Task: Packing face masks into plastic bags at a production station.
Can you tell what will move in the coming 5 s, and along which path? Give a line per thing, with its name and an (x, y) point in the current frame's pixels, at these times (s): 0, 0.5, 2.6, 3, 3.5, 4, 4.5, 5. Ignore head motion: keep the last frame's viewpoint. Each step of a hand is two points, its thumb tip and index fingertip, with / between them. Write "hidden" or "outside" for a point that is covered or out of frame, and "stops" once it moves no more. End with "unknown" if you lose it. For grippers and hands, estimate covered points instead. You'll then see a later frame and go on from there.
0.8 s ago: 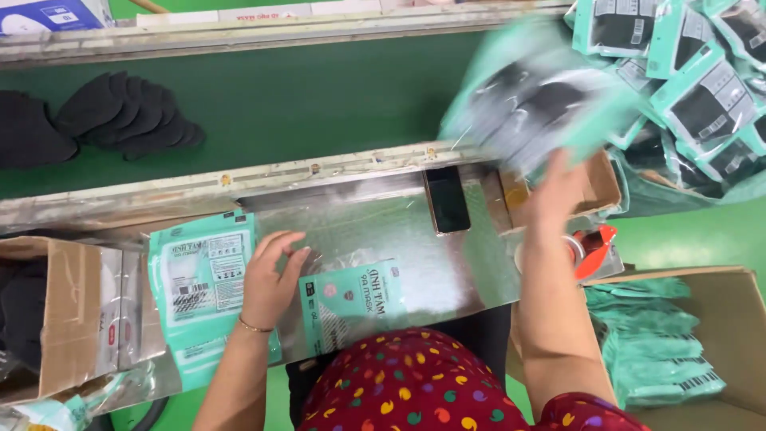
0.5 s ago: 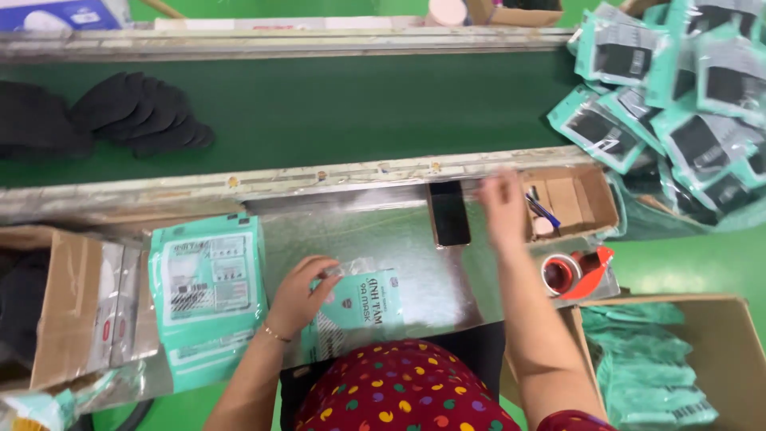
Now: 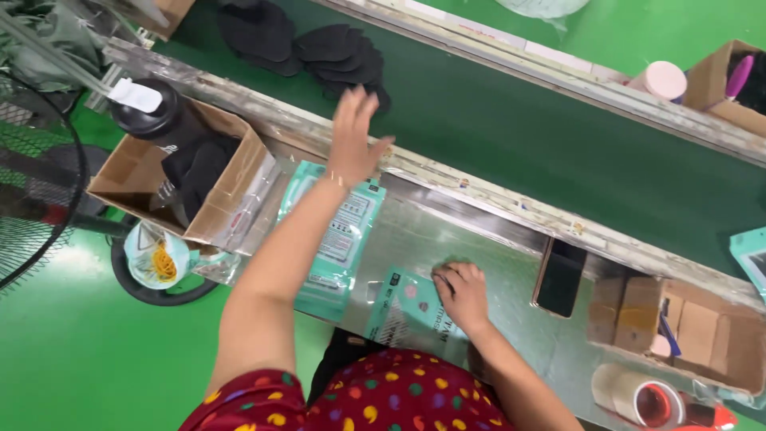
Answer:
stack of black face masks: (343, 65) (348, 65) (463, 268) (471, 255) (433, 264) (422, 281) (439, 290) outside
teal plastic mask bag: (339, 223) (339, 223) (355, 216) (391, 233) (407, 270) (426, 276) (443, 287) outside
left hand: (390, 142)/(374, 102) (362, 107)/(356, 90) (380, 216)/(373, 209) (416, 268)/(431, 264) (425, 241)/(420, 241) (437, 249)/(432, 239) (441, 265)/(437, 256) (428, 245)/(433, 237)
right hand: (435, 280)/(436, 272) (439, 278)/(441, 267) (458, 283)/(454, 262) (445, 272)/(448, 260) (436, 286)/(434, 280) (451, 281)/(456, 265) (452, 279)/(461, 275) (743, 319)/(743, 306)

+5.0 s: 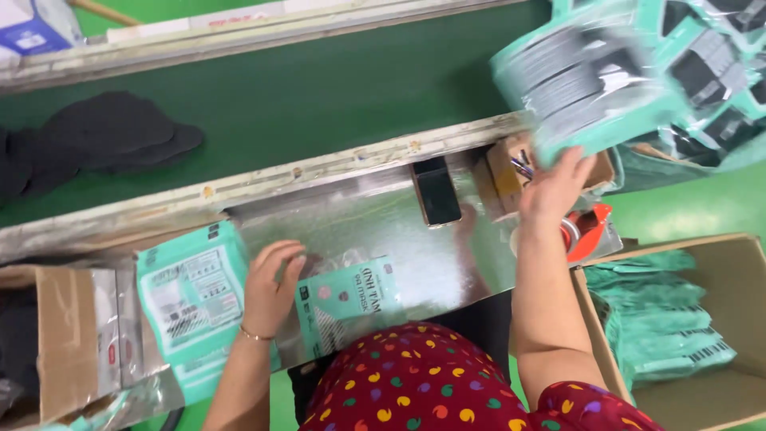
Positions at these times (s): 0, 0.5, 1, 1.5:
stack of black face masks: (586, 79) outside outside hidden
teal plastic mask bag: (586, 81) outside outside hidden
teal bag of black masks: (706, 69) (706, 69) (727, 89) (722, 132)
left hand: (300, 260)/(300, 249) (360, 265)/(357, 251) (384, 243)/(374, 222) (380, 242)/(368, 225)
right hand: (568, 150)/(565, 138) (539, 121)/(575, 90) (673, 72)/(710, 27) (601, 161)/(609, 140)

